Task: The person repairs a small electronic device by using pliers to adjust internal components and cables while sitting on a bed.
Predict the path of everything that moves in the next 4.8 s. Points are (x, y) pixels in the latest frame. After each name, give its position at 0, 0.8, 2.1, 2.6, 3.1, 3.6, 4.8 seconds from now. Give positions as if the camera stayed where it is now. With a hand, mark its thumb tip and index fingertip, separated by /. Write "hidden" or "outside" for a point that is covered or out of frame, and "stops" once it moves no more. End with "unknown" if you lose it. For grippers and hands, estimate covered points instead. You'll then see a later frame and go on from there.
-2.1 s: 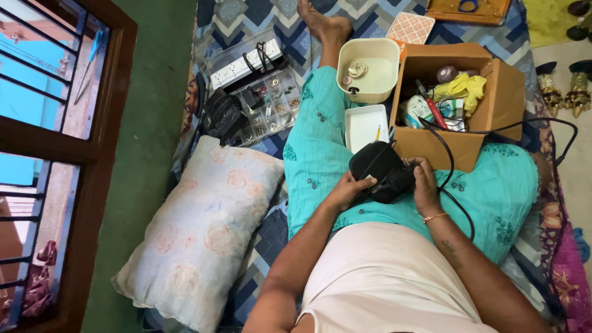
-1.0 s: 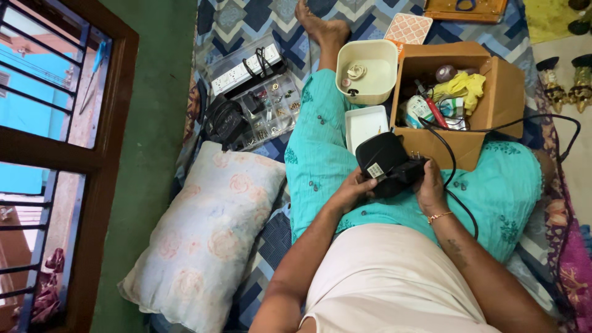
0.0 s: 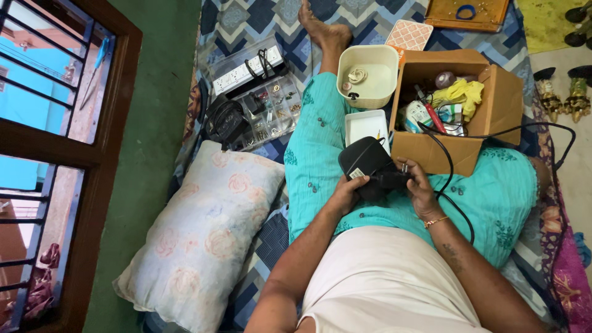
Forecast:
black and grey electronic device with wrapped cord and adapter: (369, 168) (371, 169) (372, 174) (391, 163) (398, 161) (378, 171) (381, 192)
left hand: (366, 177)/(369, 166) (364, 173)/(368, 166) (352, 166)/(367, 167) (351, 169)/(377, 173) (360, 168)/(362, 157) (358, 173)/(369, 167) (360, 185)/(375, 180)
right hand: (409, 180)/(399, 158) (398, 181)/(400, 160) (388, 186)/(402, 163) (403, 181)/(419, 153) (423, 173)/(414, 159) (414, 175)/(392, 167) (402, 174)/(389, 172)

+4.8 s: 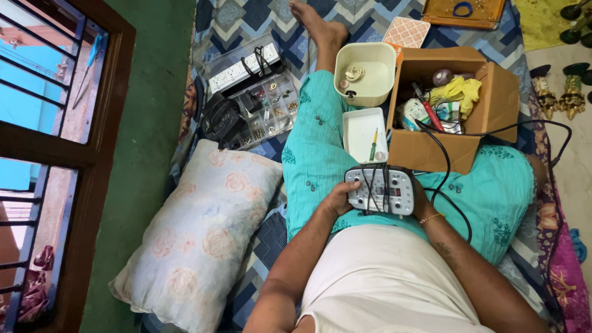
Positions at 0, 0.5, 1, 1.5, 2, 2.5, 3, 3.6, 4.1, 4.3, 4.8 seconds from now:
black and grey electronic device with wrapped cord and adapter: (379, 191) (374, 180) (367, 171) (368, 169) (374, 166) (378, 168) (382, 168) (384, 164) (385, 165) (384, 165) (370, 171)
left hand: (358, 184)/(373, 179) (350, 176)/(368, 172) (343, 169)/(360, 166) (345, 169)/(362, 165) (362, 184)/(366, 165) (367, 186)/(369, 168) (371, 189)/(373, 169) (371, 180)/(363, 159) (373, 181)/(364, 161) (372, 179)/(360, 159) (343, 162)/(351, 151)
right hand: (400, 173)/(387, 171) (403, 175)/(403, 170) (393, 186)/(389, 168) (391, 189)/(389, 165) (393, 179)/(391, 165) (398, 177)/(393, 167) (402, 176)/(398, 165) (406, 174)/(402, 162) (403, 174)/(399, 164) (399, 177)/(405, 162) (394, 190)/(393, 175)

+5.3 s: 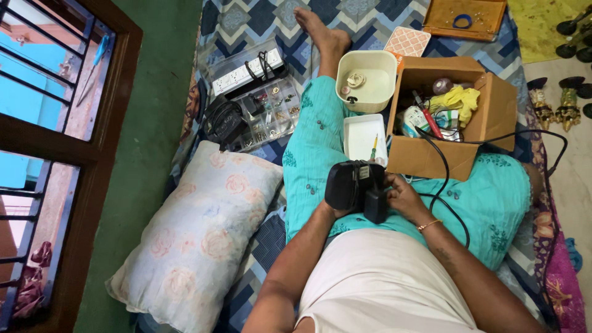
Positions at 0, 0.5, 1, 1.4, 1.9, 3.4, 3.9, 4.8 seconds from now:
black and grey electronic device with wrapped cord and adapter: (355, 186) (368, 187) (383, 182) (383, 185) (382, 191) (383, 191) (386, 181) (385, 177)
left hand: (363, 182)/(375, 171) (366, 178)/(375, 170) (367, 176)/(366, 165) (361, 173)/(364, 164) (368, 174)/(367, 175) (364, 173)/(367, 170) (365, 174)/(367, 164) (369, 177)/(372, 177)
right hand: (382, 200)/(379, 182) (384, 199)/(383, 173) (399, 182)/(406, 169) (405, 173)/(405, 168) (402, 178)/(399, 171) (405, 178)/(400, 170) (412, 175)/(410, 165) (412, 174)/(410, 168)

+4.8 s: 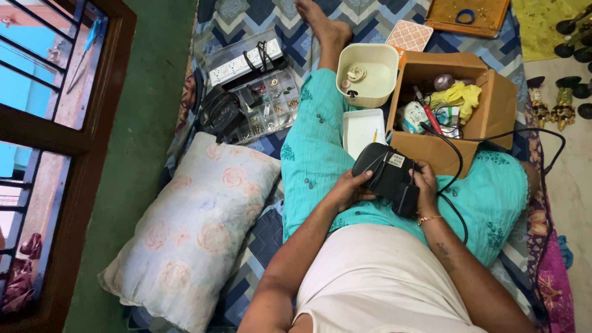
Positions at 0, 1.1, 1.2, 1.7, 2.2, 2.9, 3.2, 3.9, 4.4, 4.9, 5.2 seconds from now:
black and grey electronic device with wrapped cord and adapter: (386, 172) (384, 171) (384, 171) (384, 172) (383, 172) (375, 162) (367, 154) stops
left hand: (370, 172)/(373, 172) (364, 166)/(373, 169) (365, 166)/(373, 169) (367, 167)/(372, 166) (364, 165)/(371, 166) (350, 161)/(359, 157) (347, 161)/(354, 153) stops
right hand: (413, 170)/(410, 163) (411, 171)/(407, 159) (410, 172)/(407, 160) (409, 171)/(407, 160) (409, 171)/(406, 160) (414, 167)/(408, 155) (403, 170)/(399, 162) (383, 196)/(376, 184) (387, 190)/(382, 186) (384, 189)/(380, 186) (381, 192)/(379, 185)

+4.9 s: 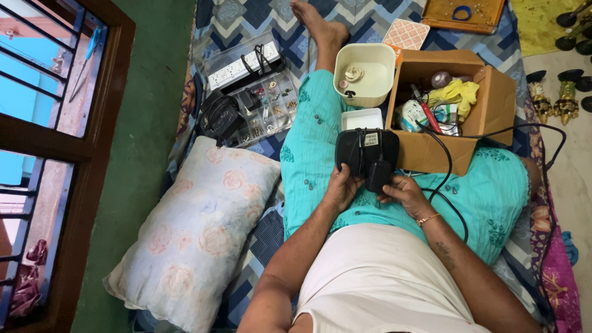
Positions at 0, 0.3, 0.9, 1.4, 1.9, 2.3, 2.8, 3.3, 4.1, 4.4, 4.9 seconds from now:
black and grey electronic device with wrapped cord and adapter: (367, 154) (366, 153) (366, 156) (367, 168) (380, 173) (378, 126) (303, 46) (274, 97) (272, 92) (276, 89) (276, 89)
left hand: (344, 162)/(353, 153) (342, 162)/(351, 153) (338, 161)/(355, 152) (343, 161)/(362, 162) (343, 159)/(368, 157) (351, 131)/(355, 117) (288, 60)/(288, 47) (258, 102)/(269, 105) (261, 102)/(248, 106) (263, 102)/(243, 105) (319, 91)/(313, 81)
right hand: (383, 187)/(379, 184) (380, 190)/(378, 184) (385, 184)/(388, 175) (411, 175)/(396, 156) (394, 177)/(399, 152) (404, 136)/(408, 110) (382, 146)/(377, 136) (373, 189)/(368, 180) (365, 190)/(361, 183) (364, 191)/(360, 185) (358, 193)/(351, 185)

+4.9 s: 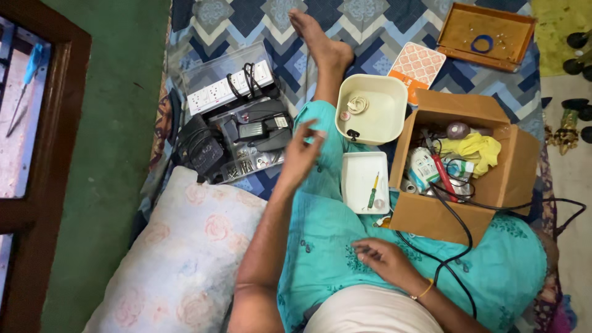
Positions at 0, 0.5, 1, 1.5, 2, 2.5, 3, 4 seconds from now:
red-handled pliers: (438, 165) (438, 165) (438, 165) (438, 165) (438, 165) (438, 165) (439, 169) (385, 238)
thick black power cable: (464, 227) (464, 227) (464, 227) (464, 227) (464, 227) (464, 227) (516, 245) (490, 225)
left hand: (323, 138)/(316, 121) (369, 186)/(375, 181) (371, 195)/(376, 197) (353, 183)/(367, 184) (346, 182)/(364, 183) (349, 185)/(369, 186) (346, 181)/(367, 184) (382, 246)/(379, 199)
right hand: (361, 258)/(354, 246) (400, 204)/(402, 194) (430, 188)/(430, 185) (405, 208)/(408, 194) (356, 165)/(354, 143) (363, 153)/(357, 133) (438, 186)/(448, 181) (391, 255)/(391, 248)

